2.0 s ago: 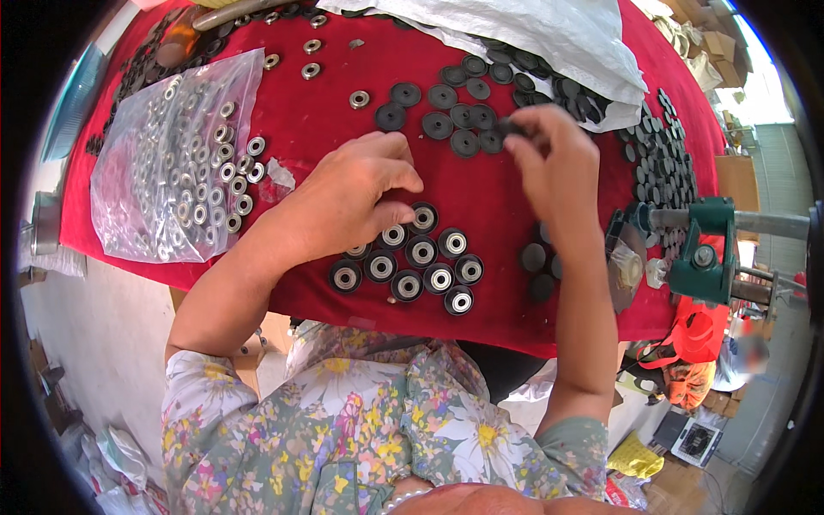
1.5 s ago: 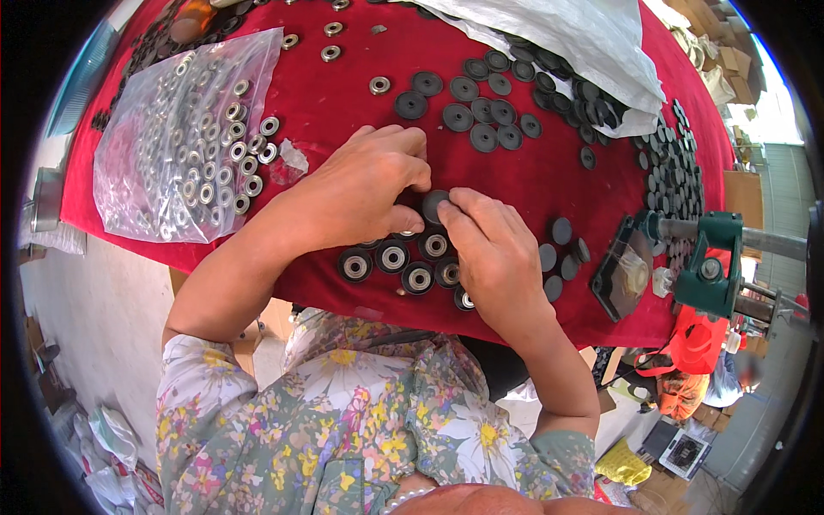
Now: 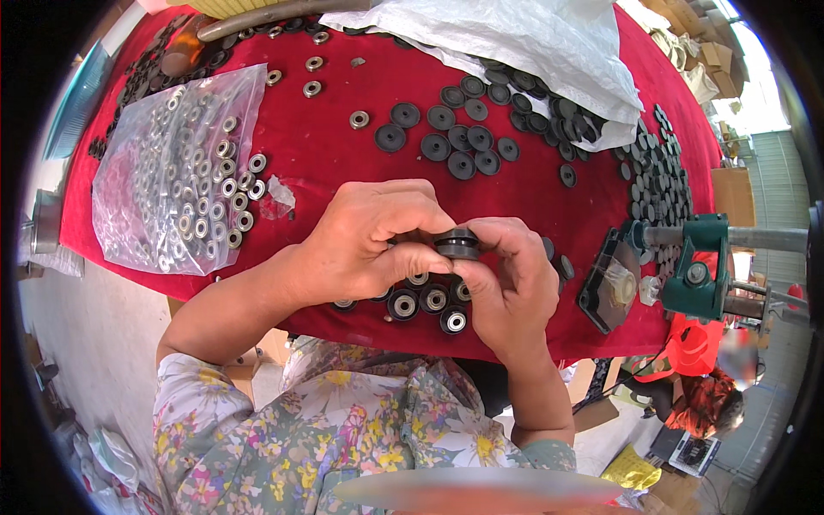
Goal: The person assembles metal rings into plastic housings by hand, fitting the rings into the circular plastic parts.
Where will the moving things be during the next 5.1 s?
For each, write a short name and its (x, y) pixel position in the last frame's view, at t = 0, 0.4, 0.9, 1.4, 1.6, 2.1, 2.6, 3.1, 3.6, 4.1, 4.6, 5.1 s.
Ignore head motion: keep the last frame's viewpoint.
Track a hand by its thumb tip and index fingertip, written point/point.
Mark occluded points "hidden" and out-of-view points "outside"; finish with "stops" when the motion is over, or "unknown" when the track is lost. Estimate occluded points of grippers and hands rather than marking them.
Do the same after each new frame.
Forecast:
black plastic cap: (458, 236) (456, 250) (516, 249) (557, 249) stops
black plastic cap: (566, 175) (566, 175) (566, 175) (543, 174) (523, 170) stops
black plastic cap: hidden hidden hidden hidden (553, 133) (495, 174) (364, 233) (369, 227) (428, 205) (437, 219) (445, 230) (560, 272)
black housing with metal bearing: hidden hidden hidden hidden hidden (362, 236) (362, 236) (365, 240) (425, 222) (436, 232) (445, 239) (561, 277)
left hand: (445, 273)/(453, 236) (445, 281)/(453, 250) (426, 245)/(426, 201) (408, 230)/(414, 189) (410, 231)/(415, 189) (363, 188)/(369, 171) (356, 171)/(355, 162) (364, 176)/(358, 170) (418, 248)/(418, 209) (433, 256)/(432, 223) (445, 261)/(438, 229) (426, 249)/(429, 198)
right hand: (451, 256)/(471, 230) (449, 263)/(469, 245) (543, 232)/(543, 217) (536, 175)/(549, 162) (536, 142)/(543, 124) (506, 180)/(502, 166) (371, 234)/(368, 224) (373, 238)/(371, 212) (427, 236)/(443, 196) (435, 248)/(451, 210) (444, 245)/(458, 224) (555, 274)/(558, 252)

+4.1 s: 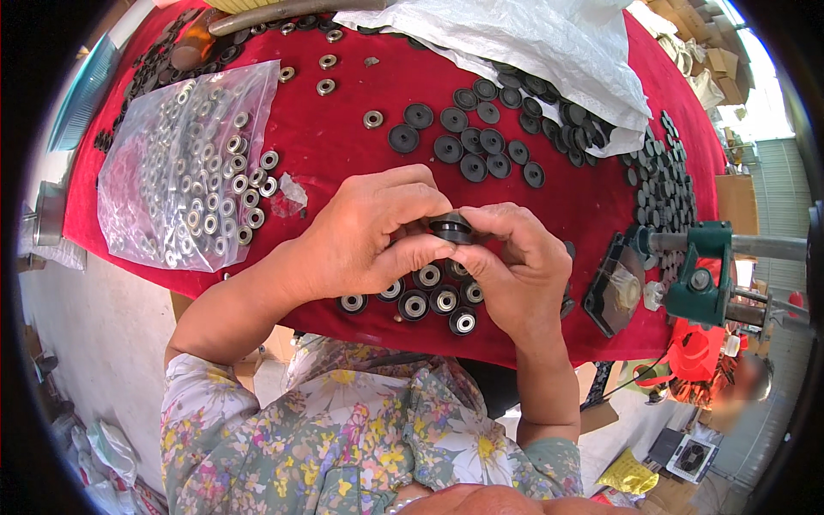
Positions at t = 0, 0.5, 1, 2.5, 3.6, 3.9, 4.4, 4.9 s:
black plastic cap: (451, 221) (458, 232) (567, 276) hidden hidden hidden hidden hidden
black housing with metal bearing: (451, 234) (460, 241) (568, 281) hidden hidden hidden hidden hidden
black plastic cap: hidden hidden hidden (582, 204) (462, 265) (463, 266) (469, 248) (469, 263)
left hand: (447, 257)/(446, 225) (458, 263)/(451, 231) (438, 250)/(441, 199) (418, 249)/(424, 214) (429, 257)/(438, 221) (434, 266)/(445, 228) (451, 284)/(457, 248) (457, 301)/(454, 265)
right hand: (448, 250)/(465, 213) (457, 247)/(471, 226) (561, 278)/(566, 257) (596, 218)/(577, 180) (458, 283)/(463, 248) (461, 280)/(467, 244) (465, 278)/(476, 239) (470, 290)/(479, 249)

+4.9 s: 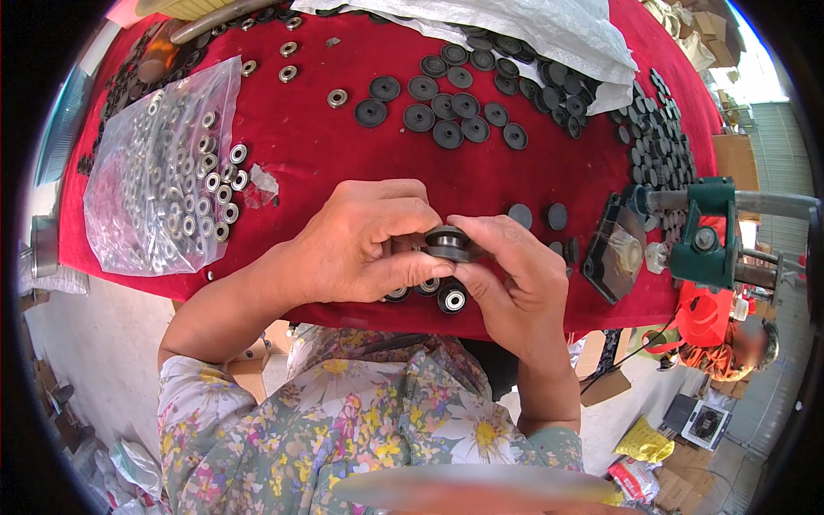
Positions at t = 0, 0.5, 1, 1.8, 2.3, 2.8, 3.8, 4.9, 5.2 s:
black plastic cap: (448, 234) (444, 246) (442, 256) hidden hidden hidden hidden hidden hidden
black housing with metal bearing: (447, 250) (443, 259) (441, 265) hidden hidden hidden hidden hidden hidden
black plastic cap: hidden hidden hidden hidden hidden (538, 97) (468, 264) (459, 265) (456, 267)
black plastic cap: hidden hidden hidden hidden (581, 131) (538, 120) stops
left hand: (439, 277)/(432, 238) (445, 290)/(432, 242) (442, 298)/(430, 252) (433, 273)/(438, 222) (415, 241)/(421, 201) (422, 248)/(425, 209) (429, 239)/(442, 201) (447, 287)/(448, 257) (447, 288)/(454, 256)
right hand: (453, 264)/(456, 219) (446, 266)/(452, 230) (442, 272)/(453, 241) (556, 253)/(555, 228) (561, 134)/(573, 122) (528, 95)/(536, 83) (485, 268)/(480, 245) (463, 280)/(468, 249) (461, 286)/(467, 251)

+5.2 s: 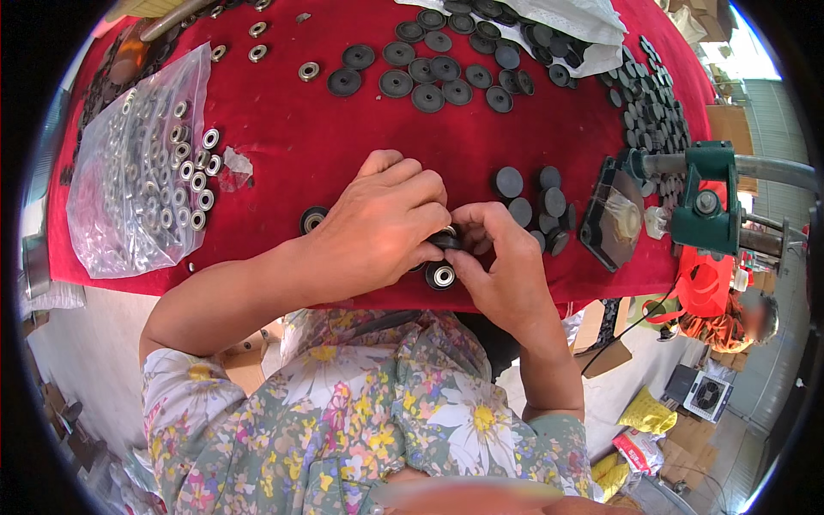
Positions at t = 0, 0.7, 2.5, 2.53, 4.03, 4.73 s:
black plastic cap: (444, 237) (455, 222) (448, 185) (449, 186) (445, 231) (443, 240)
black housing with metal bearing: (444, 243) (455, 238) (451, 207) (451, 208) (445, 248) (444, 253)
left hand: (437, 260)/(442, 225) (448, 260)/(453, 217) (425, 195)/(435, 193) (425, 201)/(436, 194) (447, 273)/(449, 221) (449, 279)/(443, 230)
right hand: (451, 257)/(456, 220) (457, 259)/(471, 219) (452, 223)/(463, 189) (452, 224)/(464, 190) (440, 259)/(462, 223) (438, 259)/(460, 231)

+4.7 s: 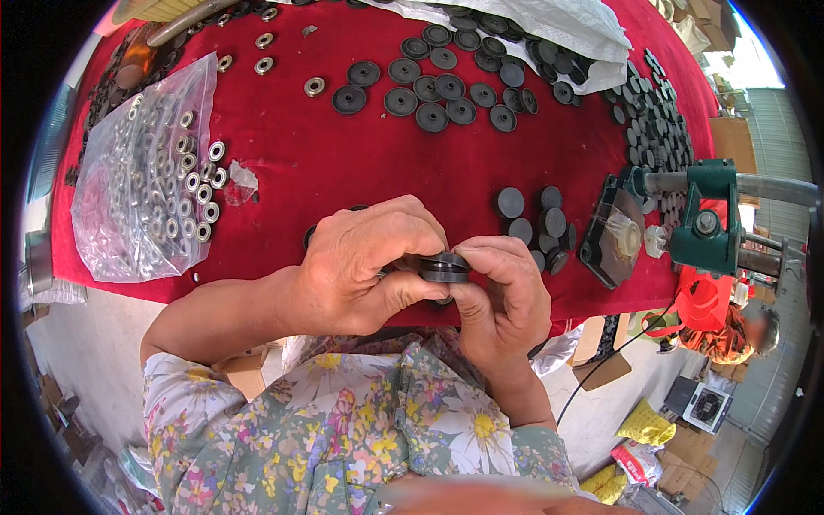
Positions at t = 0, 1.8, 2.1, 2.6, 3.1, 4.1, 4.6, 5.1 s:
black plastic cap: (528, 102) (529, 103) (541, 107) stops
black plastic cap: (511, 75) (511, 75) (511, 75) (513, 68) (487, 190) (439, 123) stops
left hand: (449, 299)/(444, 252) (405, 283)/(418, 258) (407, 264)/(418, 241) (410, 273)/(422, 244) (412, 263)/(422, 235) (413, 272)/(423, 246) stops
right hand: (439, 279)/(461, 252) (533, 119)/(542, 102) (531, 115)/(541, 98) (504, 77)/(520, 68) (503, 194)/(499, 180) (459, 111)/(454, 91) (477, 69)/(478, 66) (442, 42)/(440, 34)

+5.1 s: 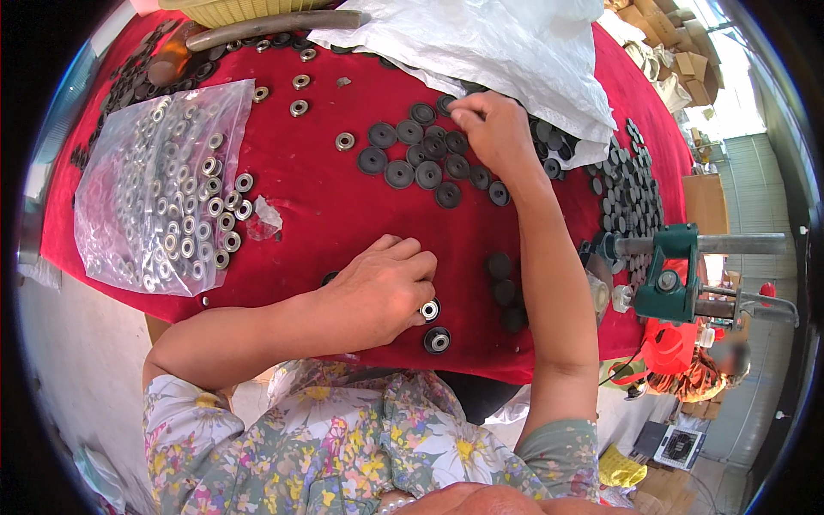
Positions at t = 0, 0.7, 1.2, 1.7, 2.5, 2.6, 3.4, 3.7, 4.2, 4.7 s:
black plastic cap: (451, 106) (460, 270) (429, 310) (430, 312) (450, 304) (450, 307) (452, 309) (534, 268) hidden hidden
black housing with metal bearing: (427, 309) (427, 309) (428, 314) (428, 319) (450, 316) (450, 318) (454, 315) (535, 274) hidden hidden
black plastic cap: hidden hidden hidden hidden hidden hidden hidden hidden (428, 113) (456, 335)
left hand: (415, 322)/(425, 300) (393, 285)/(406, 260) (397, 316)/(411, 292) (400, 324)/(414, 290) (440, 336)/(445, 298) (441, 336)/(445, 299) (444, 347)/(449, 308) (422, 320)/(434, 281) (397, 317)/(411, 285) (406, 329)/(426, 293)
right hand: (456, 115)/(454, 105) (459, 278)/(475, 267) (435, 336)/(438, 330) (430, 320)/(439, 295) (446, 323)/(460, 297) (445, 324)/(461, 299) (452, 325)/(463, 305) (531, 280)/(533, 261) (425, 111)/(435, 104) (458, 346)/(466, 338)

